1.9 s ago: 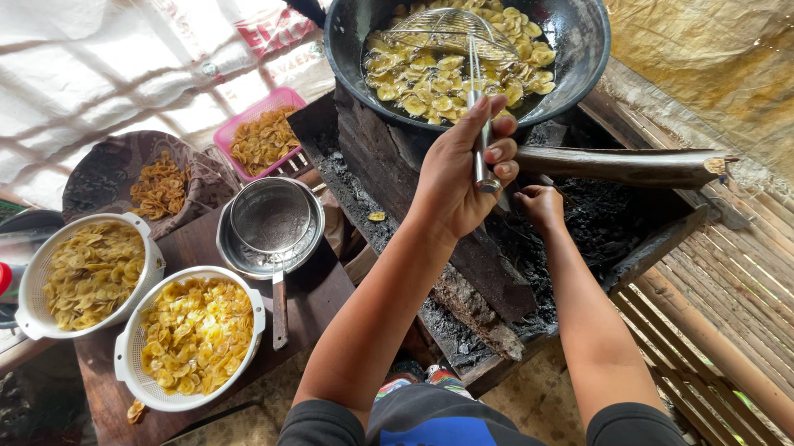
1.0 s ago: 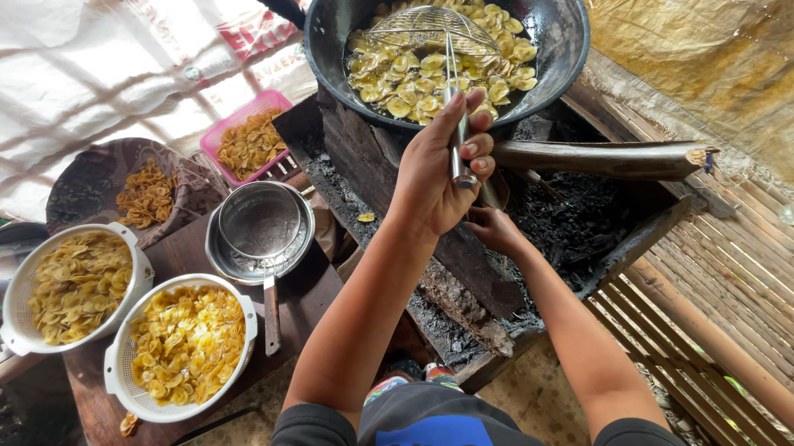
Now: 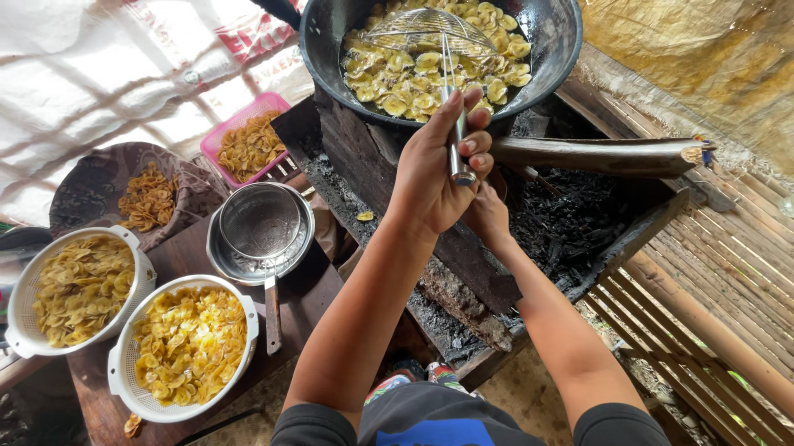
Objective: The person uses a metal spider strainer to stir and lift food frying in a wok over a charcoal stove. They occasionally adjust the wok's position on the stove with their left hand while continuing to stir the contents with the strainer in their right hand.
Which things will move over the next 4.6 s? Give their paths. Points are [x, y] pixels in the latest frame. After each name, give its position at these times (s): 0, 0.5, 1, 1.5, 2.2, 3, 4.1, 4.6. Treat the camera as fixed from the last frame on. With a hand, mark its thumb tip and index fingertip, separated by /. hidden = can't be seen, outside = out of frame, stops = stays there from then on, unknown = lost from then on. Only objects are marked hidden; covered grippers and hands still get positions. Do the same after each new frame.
metal spider strainer: [447, 59] [451, 56] [456, 54] [452, 54] [462, 48] [464, 53] [469, 7] [463, 11]
short firewood stick: [488, 186] [487, 194] [419, 205] stops
long dark palm frond stalk: [595, 155] [595, 155] [595, 155] [595, 155] [595, 155] [606, 141] [502, 199] [502, 199]
left hand: [446, 95]/[476, 93] [453, 90]/[481, 87] [458, 90]/[485, 89] [455, 89]/[481, 87] [468, 88]/[492, 83] [471, 89]/[493, 86] [501, 110]/[517, 111] [526, 150]/[534, 122]
right hand: [458, 197]/[467, 181] [469, 215]/[483, 195] [500, 192]/[511, 190] [494, 174]/[502, 171] [530, 175]/[546, 170] [586, 149]/[587, 151] [539, 54]/[551, 37] [549, 56]/[579, 62]

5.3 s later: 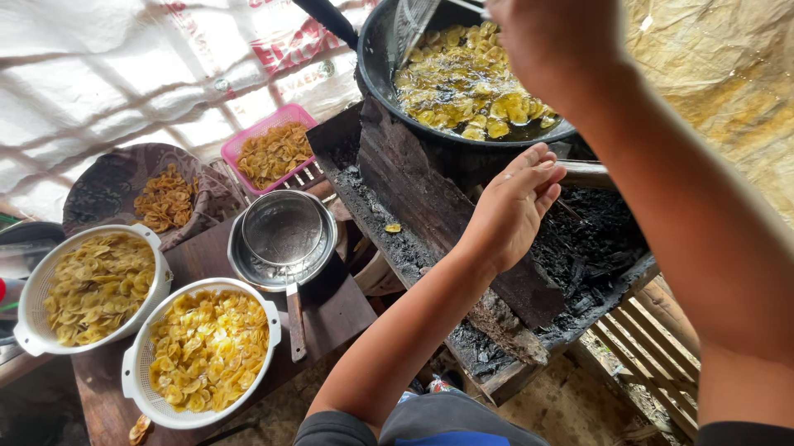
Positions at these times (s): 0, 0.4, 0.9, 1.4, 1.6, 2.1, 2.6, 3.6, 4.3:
metal spider strainer: [440, 6] [492, 42] [553, 40] [565, 42] [562, 13] [551, 25] [531, 47] [441, 18] [579, 62]
left hand: [543, 163]/[545, 146] [564, 157]/[555, 138] [604, 171]/[600, 150] [587, 171]/[584, 150] [582, 171]/[580, 150] [576, 173]/[572, 154] [574, 174]/[573, 154] [566, 174]/[568, 153] [592, 173]/[590, 153]
right hand: [502, 7]/outside [584, 51]/[554, 41] [614, 71]/[642, 68] [637, 58]/[655, 59] [624, 24]/[644, 24] [644, 27]/[658, 45] [601, 67]/[597, 72] [500, 12]/[499, 7] [693, 92]/[664, 64]

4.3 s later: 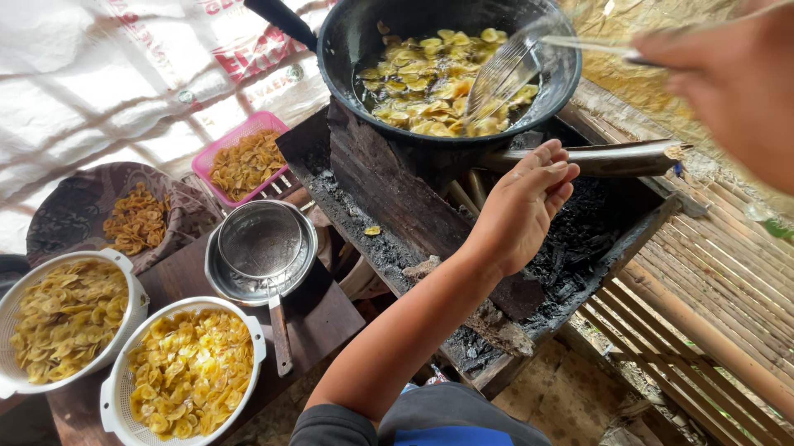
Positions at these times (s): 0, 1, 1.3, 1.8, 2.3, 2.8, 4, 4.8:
metal spider strainer: [536, 50] [460, 4] [418, 11] [518, 53] [492, 53] [435, 4] hidden [476, 21]
left hand: [559, 161]/[557, 141] [534, 164]/[529, 141] [516, 168]/[513, 145] [553, 172]/[549, 151] [545, 172]/[542, 151] [530, 176]/[530, 152] [546, 180]/[547, 156] [546, 178]/[545, 157]
right hand: [649, 74]/[620, 47] [562, 2]/[568, 1] [485, 20]/[485, 21] [621, 74]/[606, 56] [569, 72]/[571, 61] [507, 7]/[506, 5] [606, 9]/[611, 6] [590, 42]/[584, 23]

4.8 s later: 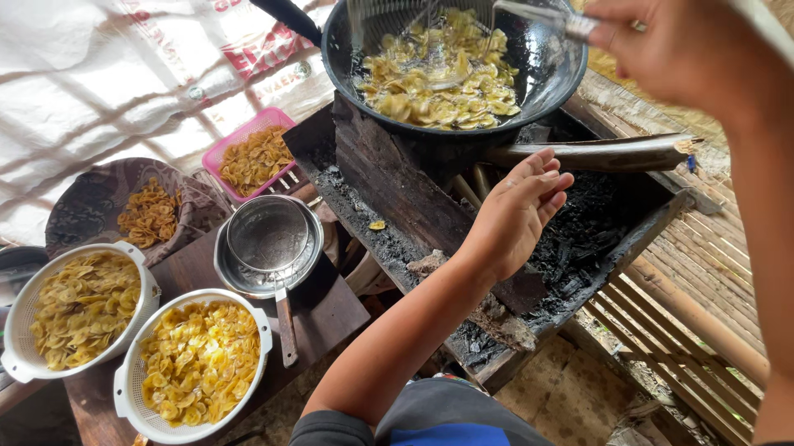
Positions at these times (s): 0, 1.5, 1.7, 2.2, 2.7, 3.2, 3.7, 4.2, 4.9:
metal spider strainer: [478, 15] [486, 21] [531, 51] [497, 59] [484, 32] [474, 13] [454, 12] [420, 25] [512, 30]
left hand: [549, 173]/[550, 152] [562, 175]/[564, 157] [571, 177]/[571, 157] [570, 175]/[569, 150] [552, 171]/[550, 146] [556, 171]/[555, 147] [555, 175]/[557, 150] [546, 174]/[547, 151] [564, 179]/[564, 157]
right hand: [594, 33]/[588, 14] [644, 17]/[620, 0] [665, 64]/[634, 43] [590, 75]/[583, 64] unknown

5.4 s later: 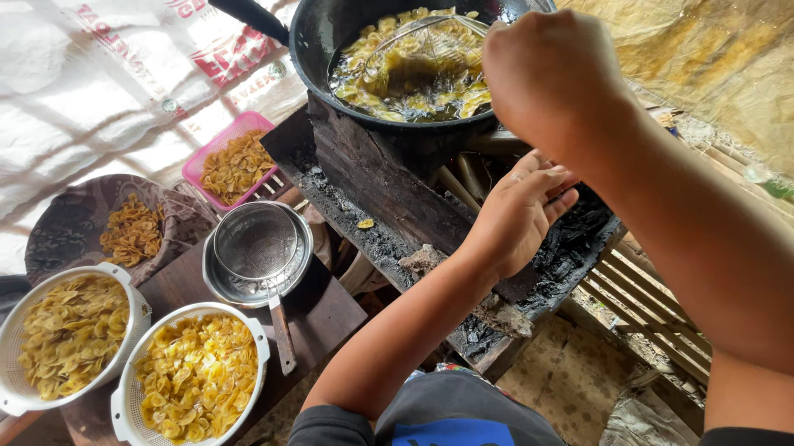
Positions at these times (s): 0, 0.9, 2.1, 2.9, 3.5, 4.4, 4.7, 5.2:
metal spider strainer: [449, 31] [519, 25] [430, 28] [426, 26] [490, 21] [499, 8] [484, 17] [526, 30]
left hand: [557, 166]/[565, 143] [532, 171]/[535, 145] [531, 173]/[544, 158] [540, 174]/[540, 150] [549, 174]/[550, 150] [534, 170]/[535, 145] stops
right hand: [525, 68]/[533, 74] [559, 36]/[559, 57] [493, 75]/[487, 25] [498, 39]/[500, 22] [596, 44]/[570, 25] [562, 6]/[570, 4] [560, 23]/[557, 30] [590, 30]/[606, 53]

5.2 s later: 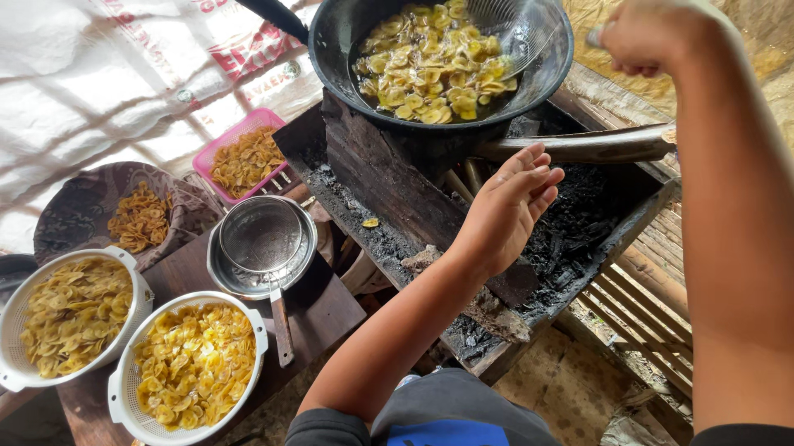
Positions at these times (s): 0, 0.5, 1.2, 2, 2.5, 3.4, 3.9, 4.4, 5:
metal spider strainer: [536, 31] [459, 34] [422, 30] [448, 49] [407, 10] [409, 18] [411, 23] [481, 40] [488, 28]
left hand: [540, 169]/[542, 146] [533, 170]/[533, 147] [541, 172]/[551, 150] [536, 173]/[548, 164] [531, 173]/[532, 151] [541, 176]/[554, 154] [536, 180]/[538, 158] [554, 180]/[558, 158] [561, 180]/[563, 158]
right hand: [599, 33]/[614, 56] [513, 39]/[521, 48] [547, 96]/[539, 47] [502, 96]/[500, 44] [512, 17]/outside unknown

